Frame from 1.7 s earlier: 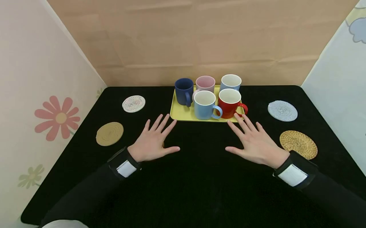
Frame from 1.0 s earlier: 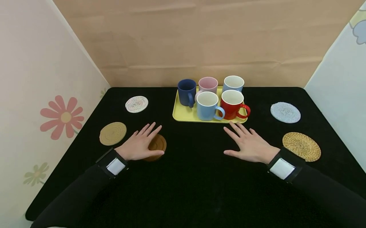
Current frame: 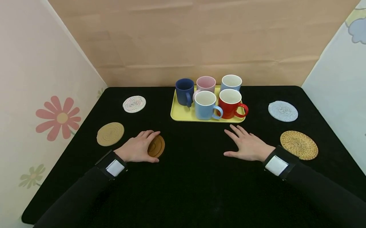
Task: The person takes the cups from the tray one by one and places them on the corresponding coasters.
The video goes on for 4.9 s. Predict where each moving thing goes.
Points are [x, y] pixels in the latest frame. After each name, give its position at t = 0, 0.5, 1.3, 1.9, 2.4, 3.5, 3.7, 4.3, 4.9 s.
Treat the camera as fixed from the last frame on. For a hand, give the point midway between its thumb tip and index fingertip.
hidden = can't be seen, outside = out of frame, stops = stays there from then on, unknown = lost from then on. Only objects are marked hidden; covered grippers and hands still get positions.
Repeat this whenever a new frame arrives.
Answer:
brown wooden coaster: [151, 146] [158, 144] [171, 142] [182, 140] [186, 139] stops
left hand: [161, 147] [168, 145] [181, 142] [192, 142] [197, 141] [200, 142] [200, 142] [187, 139] [176, 139]

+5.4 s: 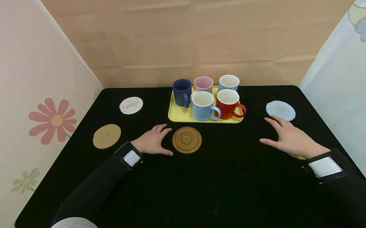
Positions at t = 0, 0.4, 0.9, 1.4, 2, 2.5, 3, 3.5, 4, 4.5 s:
woven straw coaster: [297, 146] [297, 146] [297, 146] [296, 145] [287, 142] [275, 139] [262, 138] [253, 138] [247, 139] [241, 140]
right hand: [268, 130] [286, 132] [293, 138] [292, 139] [282, 138] [269, 136] [255, 136] [247, 136] [241, 138] [235, 139]

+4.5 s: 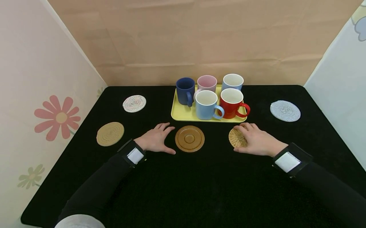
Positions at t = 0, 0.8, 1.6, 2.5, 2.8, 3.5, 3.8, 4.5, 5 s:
woven straw coaster: [244, 140] [230, 141] [226, 142] stops
right hand: [238, 139] [224, 142] [220, 143] [220, 143] [222, 143] [242, 145] [242, 144] unknown

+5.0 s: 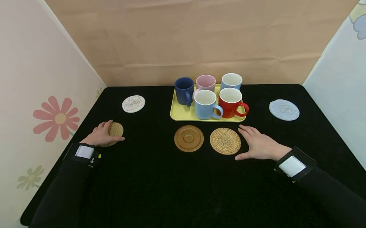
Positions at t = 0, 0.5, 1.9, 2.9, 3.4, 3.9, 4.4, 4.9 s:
tan rope coaster: [110, 134] [110, 135] [126, 134] [141, 136] [146, 137] [150, 139] stops
left hand: [117, 130] [118, 130] [135, 130] [151, 133] [155, 135] [160, 138] stops

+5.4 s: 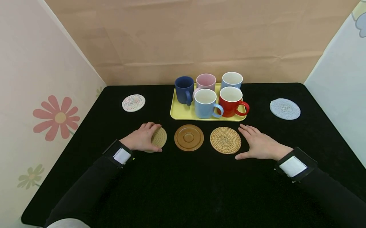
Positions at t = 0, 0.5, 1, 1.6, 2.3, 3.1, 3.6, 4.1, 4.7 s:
light blue knitted coaster: [285, 109] [285, 109] [285, 109] [285, 109] [285, 109] [283, 108] [284, 109] [282, 112] [278, 117]
left hand: [163, 138] [163, 138] [163, 128] [161, 116] stops

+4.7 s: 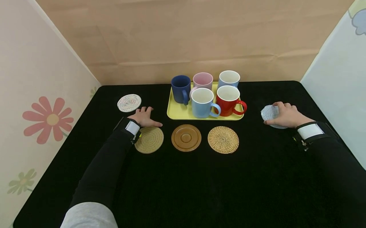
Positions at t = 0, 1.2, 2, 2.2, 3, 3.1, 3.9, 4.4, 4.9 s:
light blue knitted coaster: [276, 117] [264, 129] [263, 135] [263, 136] stops
right hand: [275, 113] [262, 128] [259, 135] [259, 136] [258, 139] [258, 139] [256, 138] [220, 160] unknown

